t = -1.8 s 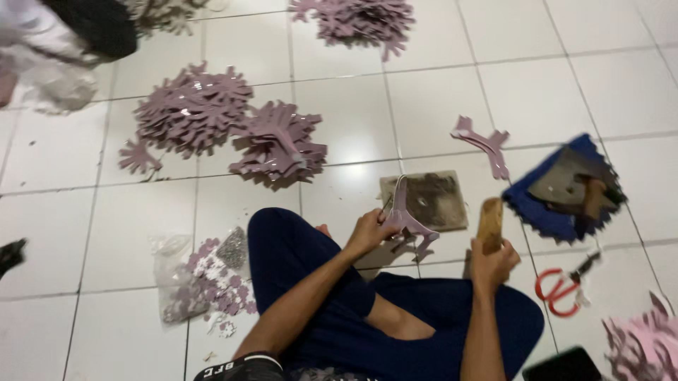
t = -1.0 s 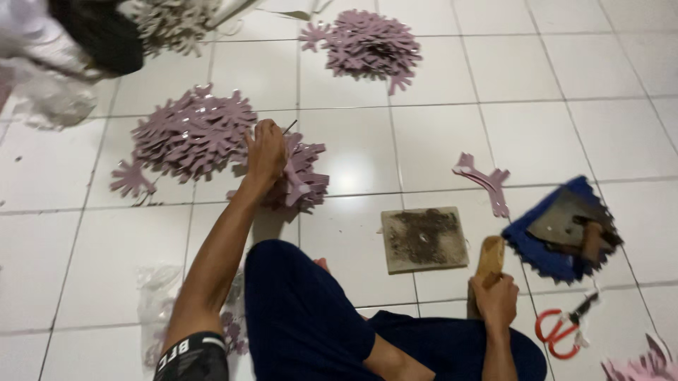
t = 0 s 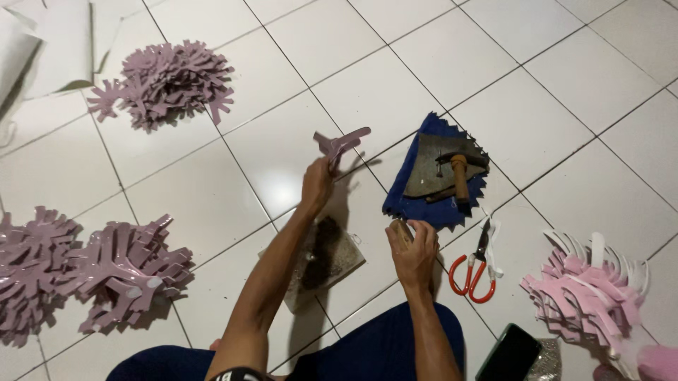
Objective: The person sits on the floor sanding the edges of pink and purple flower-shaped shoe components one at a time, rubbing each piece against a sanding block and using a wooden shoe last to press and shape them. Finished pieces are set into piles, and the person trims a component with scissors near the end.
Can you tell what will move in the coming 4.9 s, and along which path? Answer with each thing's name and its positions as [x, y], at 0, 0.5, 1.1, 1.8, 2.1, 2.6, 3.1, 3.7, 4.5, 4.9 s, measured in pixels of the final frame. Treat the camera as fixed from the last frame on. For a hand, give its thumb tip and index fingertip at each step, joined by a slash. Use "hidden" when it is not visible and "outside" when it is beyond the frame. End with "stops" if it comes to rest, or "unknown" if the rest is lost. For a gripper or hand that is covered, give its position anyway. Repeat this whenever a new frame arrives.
mauve Y-shaped sandal strap: [339, 146] [313, 308] [267, 366] outside outside outside outside [281, 345] [309, 316] [306, 329]
wooden shoe last: [404, 235] [410, 261] [410, 261] [410, 261] [411, 247] [381, 257] [311, 297] [334, 262] [334, 263] [312, 289]
thin metal punch: [254, 287] [322, 311] [264, 276] [281, 274] [281, 275] [287, 276] [289, 272] [292, 267] [299, 266] hidden
left hand: [334, 166]/[334, 167] [333, 325]/[324, 333] [264, 285]/[275, 288] [288, 279]/[292, 277] [289, 280]/[293, 276] [293, 282]/[295, 278] [300, 288]/[304, 275] [298, 270]/[301, 268] [304, 275]/[304, 269] [312, 282]/[313, 276]
right hand: [387, 230]/[410, 221] [329, 289]/[332, 270] [324, 310]/[315, 273] [362, 271]/[371, 254] [395, 273]/[430, 246] [364, 281]/[384, 267] [314, 328]/[329, 291] [326, 289]/[319, 276] [326, 288]/[323, 279] [320, 321]/[343, 281]

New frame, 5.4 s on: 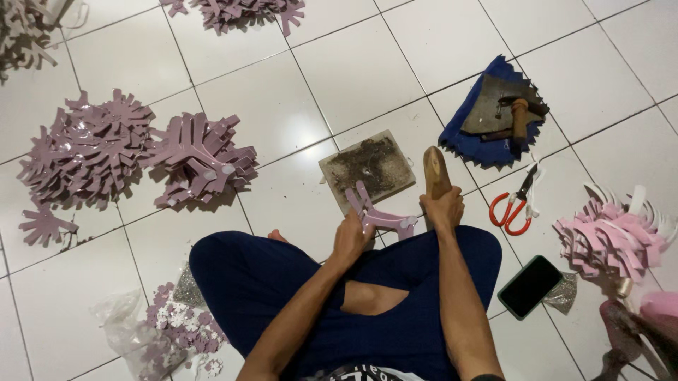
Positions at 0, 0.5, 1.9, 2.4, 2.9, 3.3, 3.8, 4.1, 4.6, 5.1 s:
mauve Y-shaped sandal strap: [374, 217] [300, 206] [214, 92] [199, 95] stops
bundle of pink and mauve straps: [612, 236] [612, 236] [612, 236] [612, 236] [612, 236] [612, 236] [624, 230] [630, 228] [447, 218] [418, 251]
thin metal punch: hidden hidden [170, 156] [183, 150] [249, 162] [337, 191] [468, 234] hidden hidden hidden
left hand: [373, 223]/[359, 211] [312, 213]/[297, 213] [190, 146]/[174, 151] [198, 150]/[185, 151] [260, 179]/[247, 170] [390, 201]/[382, 193] [472, 248]/[460, 244] [475, 246]/[465, 235] [444, 247]/[435, 233] [412, 268]/[395, 238]
right hand: [421, 197]/[454, 187] [332, 218]/[330, 215] [234, 132]/[240, 107] [252, 185]/[248, 166] [321, 255]/[321, 244] [462, 258]/[465, 250] [567, 239]/[628, 226] [632, 248]/[668, 248] [479, 275]/[463, 252] [518, 228]/[516, 221]

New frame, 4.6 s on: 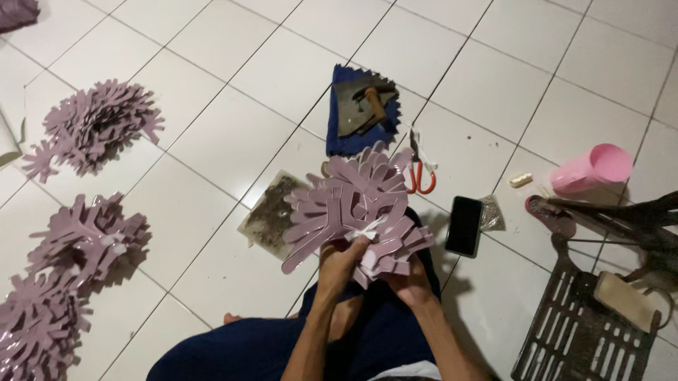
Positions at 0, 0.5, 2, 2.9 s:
bundle of pink and mauve straps: [358, 215] [352, 255] [293, 222] [290, 223]
red-handled scissors: [417, 166] [417, 166] [336, 280] [332, 272]
left hand: [362, 241]/[356, 232] [352, 273]/[331, 256] [290, 241]/[284, 237] [282, 242]/[277, 238]
right hand: [408, 245]/[390, 234] [420, 188]/[418, 182] [336, 263]/[317, 278] [324, 261]/[318, 274]

